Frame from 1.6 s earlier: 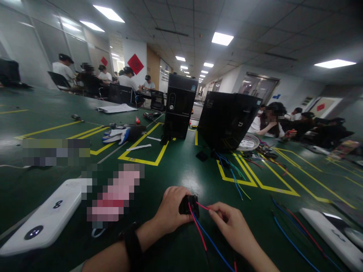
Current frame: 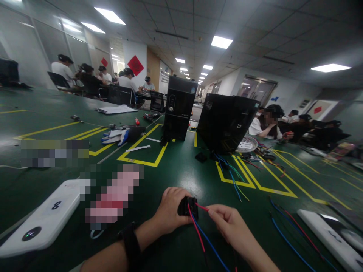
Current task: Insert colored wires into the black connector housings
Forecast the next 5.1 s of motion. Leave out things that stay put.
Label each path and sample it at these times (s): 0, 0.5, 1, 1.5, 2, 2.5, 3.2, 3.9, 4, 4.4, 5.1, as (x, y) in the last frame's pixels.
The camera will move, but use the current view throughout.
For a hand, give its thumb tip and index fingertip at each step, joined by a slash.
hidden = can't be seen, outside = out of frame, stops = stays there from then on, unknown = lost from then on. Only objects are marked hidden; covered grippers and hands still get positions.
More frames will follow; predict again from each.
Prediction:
red wire: (224, 230) (216, 238) (224, 230) (216, 238) (226, 232) (218, 237) (218, 235) (217, 239) (218, 240) (223, 232) (224, 231)
right hand: (207, 209)/(203, 212) (199, 221)/(195, 220) (208, 211)/(205, 213) (200, 219)/(194, 219) (209, 213)/(205, 216) (202, 218)/(197, 219) (204, 216)/(199, 218) (205, 221)/(197, 220) (208, 223)/(200, 223) (210, 214)/(204, 216) (211, 214)/(204, 218)

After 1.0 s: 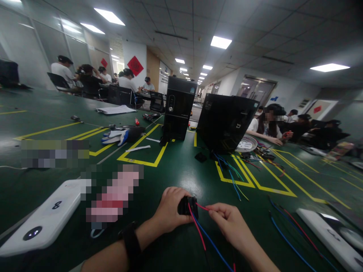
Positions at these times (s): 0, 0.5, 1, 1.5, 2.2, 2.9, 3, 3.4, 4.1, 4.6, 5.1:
red wire: (224, 230) (215, 237) (225, 231) (217, 236) (218, 234) (217, 238) (217, 239) (223, 231) (224, 230) (223, 232) (216, 236)
right hand: (208, 210)/(204, 213) (199, 218)/(194, 219) (209, 212)/(205, 215) (202, 217)/(197, 219) (204, 216)/(199, 217) (205, 221)/(197, 219) (207, 222)/(200, 222) (210, 214)/(204, 215) (211, 214)/(204, 217) (210, 216)/(206, 222) (205, 222)/(199, 222)

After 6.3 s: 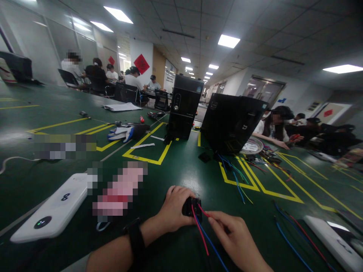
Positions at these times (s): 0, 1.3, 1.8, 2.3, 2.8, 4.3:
red wire: (223, 236) outside (267, 176) (229, 163) (227, 161) (224, 162)
left hand: (201, 222)/(196, 202) (198, 223)/(196, 202) (195, 215)/(195, 198) (191, 211)/(194, 196) stops
right hand: (209, 220)/(202, 219) outside (241, 152)/(239, 152) (212, 157)/(213, 155) (210, 158)/(211, 155) (215, 167)/(212, 165)

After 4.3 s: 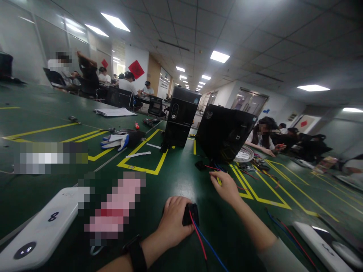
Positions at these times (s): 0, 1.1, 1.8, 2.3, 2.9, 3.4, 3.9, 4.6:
blue wire: (213, 249) (220, 250) (222, 248) (221, 249) (222, 246) (222, 245) (221, 247) (224, 243)
right hand: (212, 177)/(209, 174) (202, 228)/(204, 238) (206, 228)/(205, 237) (203, 236)/(208, 250) (203, 231)/(200, 238) (206, 236)/(203, 242) (206, 234)/(203, 241) (206, 230)/(202, 236)

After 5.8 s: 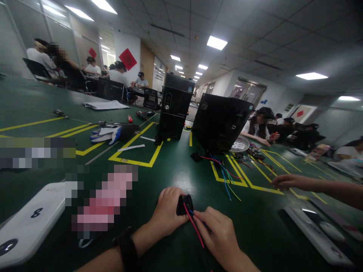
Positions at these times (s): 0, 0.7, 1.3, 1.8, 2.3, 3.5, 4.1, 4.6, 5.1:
blue wire: (210, 236) (211, 234) (218, 225) (245, 224) (260, 233) (255, 230) stops
red wire with black sleeve: (201, 240) (201, 240) (201, 240) (201, 240) (201, 240) (206, 242) (213, 241) (207, 246) (217, 241)
right hand: (199, 218)/(193, 215) (199, 220)/(195, 220) (205, 212)/(199, 208) (229, 210)/(227, 210) (247, 217)/(246, 219) (191, 216)/(189, 221) (196, 216)/(194, 219) (189, 221)/(186, 224) (197, 216)/(196, 227)

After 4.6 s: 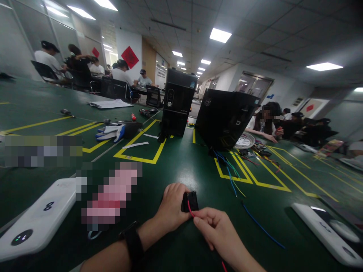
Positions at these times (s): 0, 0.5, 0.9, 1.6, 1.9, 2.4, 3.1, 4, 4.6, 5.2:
red wire with black sleeve: (212, 242) (222, 237) (215, 242) (223, 237) (220, 239) (211, 243) (223, 240) (225, 238) (216, 245) (226, 238)
right hand: (193, 216)/(190, 219) (202, 212)/(201, 223) (196, 216)/(194, 226) (205, 211)/(202, 217) (202, 215)/(197, 214) (193, 223)/(189, 221) (203, 214)/(198, 217) (205, 213)/(202, 216) (196, 221)/(192, 222) (206, 214)/(201, 214)

